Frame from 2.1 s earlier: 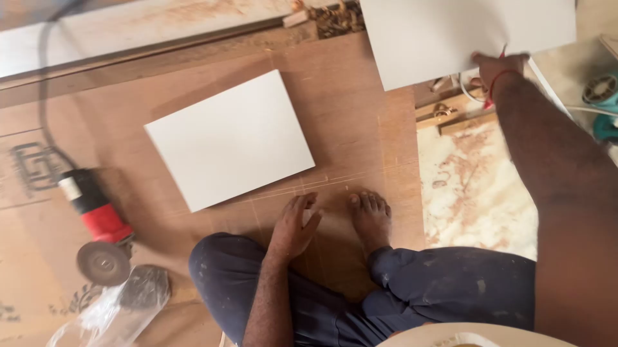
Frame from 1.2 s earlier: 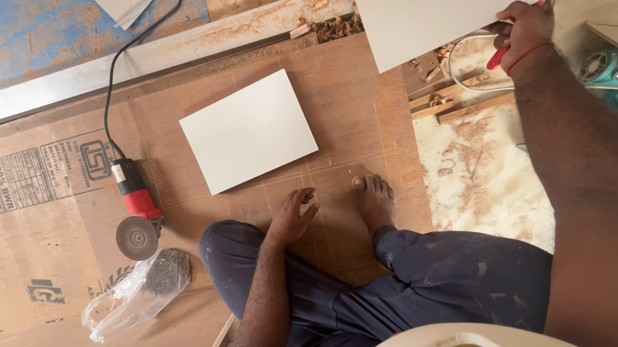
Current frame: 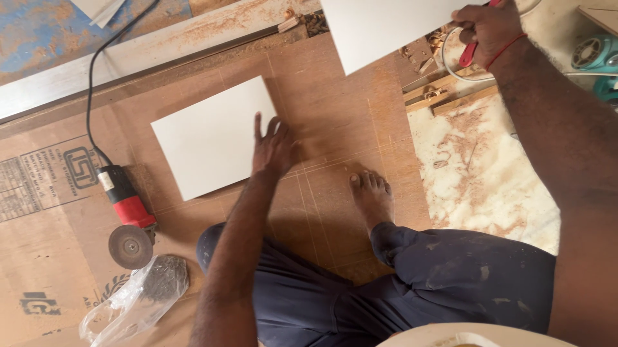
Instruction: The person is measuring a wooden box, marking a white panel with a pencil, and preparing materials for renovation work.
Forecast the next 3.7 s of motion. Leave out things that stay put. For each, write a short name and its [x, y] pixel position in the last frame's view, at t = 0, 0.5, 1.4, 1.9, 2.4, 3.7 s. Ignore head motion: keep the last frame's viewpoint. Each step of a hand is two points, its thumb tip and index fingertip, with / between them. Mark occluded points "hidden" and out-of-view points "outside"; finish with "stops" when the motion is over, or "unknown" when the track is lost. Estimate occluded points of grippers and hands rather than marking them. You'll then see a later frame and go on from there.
large white laminate panel: [396, 21] [354, 87] [271, 111] [269, 123] stops
small white laminate sheet: [217, 138] [176, 157] [140, 148] [147, 150] [147, 161] [147, 160]
shallow wooden box panel: hidden [232, 127] [200, 142] [204, 145] [214, 158] [89, 138]
red-handled cutter: [470, 50] [395, 148] hidden hidden [245, 164] hidden
left hand: [300, 144]/[291, 131] [250, 168]/[247, 161] [180, 176]/[171, 187] [176, 174]/[142, 184] [124, 178]/[83, 171] [112, 186]/[88, 168]
right hand: [459, 13]/[472, 1] [365, 135]/[384, 127] [403, 87]/[433, 67] [394, 80]/[407, 57] [240, 180]/[233, 161] [175, 155]/[162, 89]

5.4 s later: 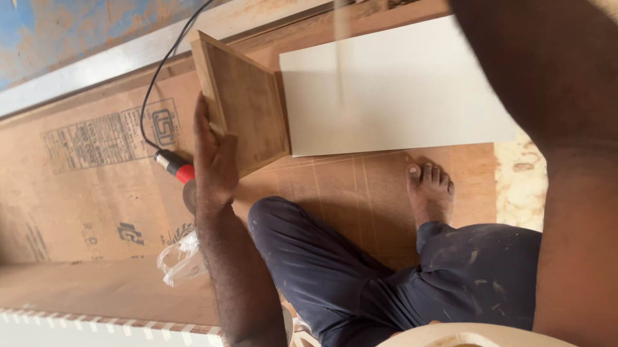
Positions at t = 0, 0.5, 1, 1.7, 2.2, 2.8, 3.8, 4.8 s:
small white laminate sheet: hidden hidden [330, 43] [201, 120] [194, 131] stops
shallow wooden box panel: [243, 106] [331, 80] [337, 98] [337, 98] [337, 98] [328, 95] [333, 103] [340, 101]
red-handled cutter: hidden hidden hidden hidden [422, 83] [397, 99] [404, 114] [416, 113]
left hand: [232, 137]/[202, 94] [401, 98]/[391, 55] [342, 126]/[319, 112] [213, 160]/[210, 157] [284, 144]/[259, 124] [301, 157]/[282, 130] [299, 156]/[286, 137] [299, 154]/[288, 133]

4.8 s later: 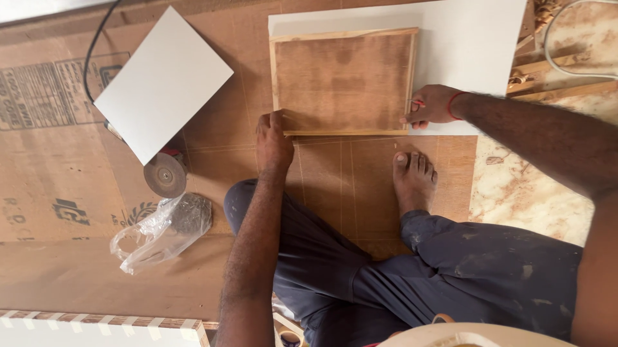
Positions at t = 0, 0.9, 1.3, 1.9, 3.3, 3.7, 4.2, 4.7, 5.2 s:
shallow wooden box panel: [343, 83] [364, 73] [366, 73] [382, 81] [375, 84] [366, 76] [363, 76] [367, 78] [349, 93]
red-handled cutter: [416, 108] [489, 88] [511, 68] [538, 65] [516, 75] [507, 76] [499, 75] [502, 80] [473, 96]
left hand: [288, 136]/[279, 110] [263, 109]/[262, 95] [262, 112]/[261, 98] [273, 111]/[276, 99] [279, 113]/[278, 101] [276, 114]/[271, 99] [274, 111]/[275, 96] [277, 110]/[280, 96] [283, 117]/[270, 93]
right hand: [402, 122]/[418, 123] [452, 110]/[468, 111] [465, 83]/[478, 88] [484, 73]/[496, 82] [466, 74]/[480, 86] [457, 75]/[474, 91] [447, 76]/[467, 90] [453, 78]/[468, 92] [427, 94]/[435, 105]

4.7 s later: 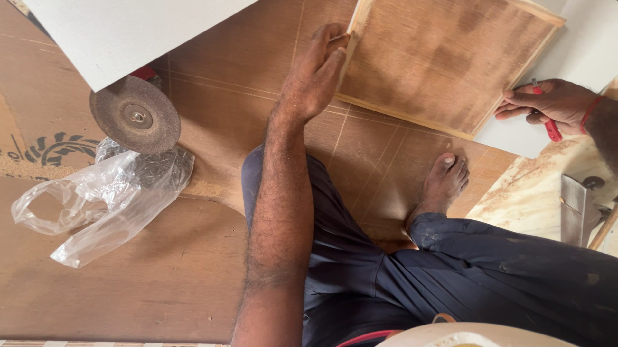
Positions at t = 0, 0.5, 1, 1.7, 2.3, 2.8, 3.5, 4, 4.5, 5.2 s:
shallow wooden box panel: [444, 56] [411, 62] [385, 40] [375, 30] [374, 31] [372, 33] [368, 35] [370, 37] [367, 43] [362, 42]
red-handled cutter: [546, 114] [517, 118] [462, 91] [450, 80] [449, 84] [448, 84] [446, 84] [443, 84] [438, 88] [435, 87]
left hand: [339, 48]/[342, 29] [340, 60]/[331, 19] [318, 96]/[337, 38] [310, 94]/[325, 35] [308, 94]/[322, 34] [306, 96]/[320, 35] [305, 97]/[317, 37] [291, 93]/[309, 38] [288, 94]/[302, 42] [278, 98]/[295, 48]
right hand: [507, 92]/[501, 110] [481, 99]/[473, 111] [451, 86]/[449, 99] [438, 82]/[444, 92] [440, 80]/[440, 93] [437, 82]/[438, 94] [435, 82]/[437, 96] [431, 84]/[435, 97] [424, 89]/[431, 101] [421, 89]/[428, 100]

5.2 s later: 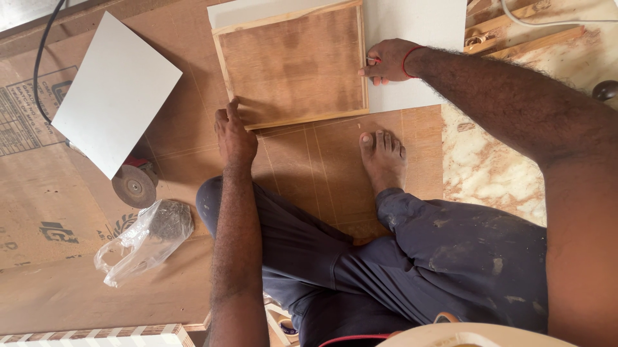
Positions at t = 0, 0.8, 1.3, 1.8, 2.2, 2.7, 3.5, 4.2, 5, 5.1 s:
shallow wooden box panel: [292, 65] [300, 30] stops
red-handled cutter: [374, 65] [452, 6] [418, 1] outside outside outside outside [406, 21] outside outside
left hand: [243, 140]/[237, 100] [348, 45]/outside [367, 39]/[372, 7] [370, 26]/outside [360, 36]/[364, 6] [358, 40]/[360, 4] [365, 22]/outside [363, 13]/outside [359, 22]/outside [358, 22]/outside
right hand: [359, 74]/[377, 78] outside/[417, 5] outside/[413, 23] outside/[414, 20] outside/[412, 2] outside/[409, 6] outside [402, 24]/[402, 32] [362, 11]/[381, 10] [361, 11]/[380, 11]

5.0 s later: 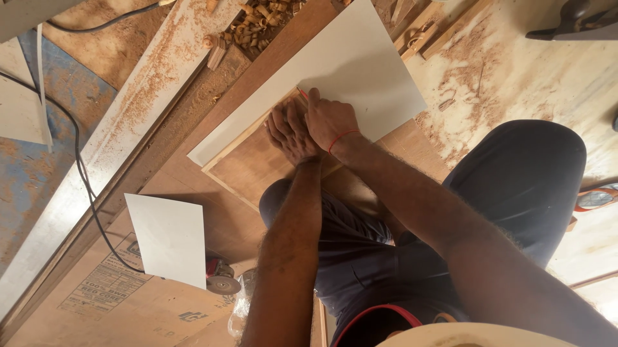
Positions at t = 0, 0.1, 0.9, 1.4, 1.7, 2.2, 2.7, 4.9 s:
red-handled cutter: [305, 95] [305, 96] hidden hidden [305, 90] [298, 84] hidden [254, 43]
right hand: [306, 115]/[321, 105] [306, 115]/[321, 105] [349, 156]/[353, 150] [358, 157]/[368, 154] [306, 107]/[318, 96] [302, 102]/[312, 92] [358, 159]/[361, 151] [250, 47]/[260, 38]

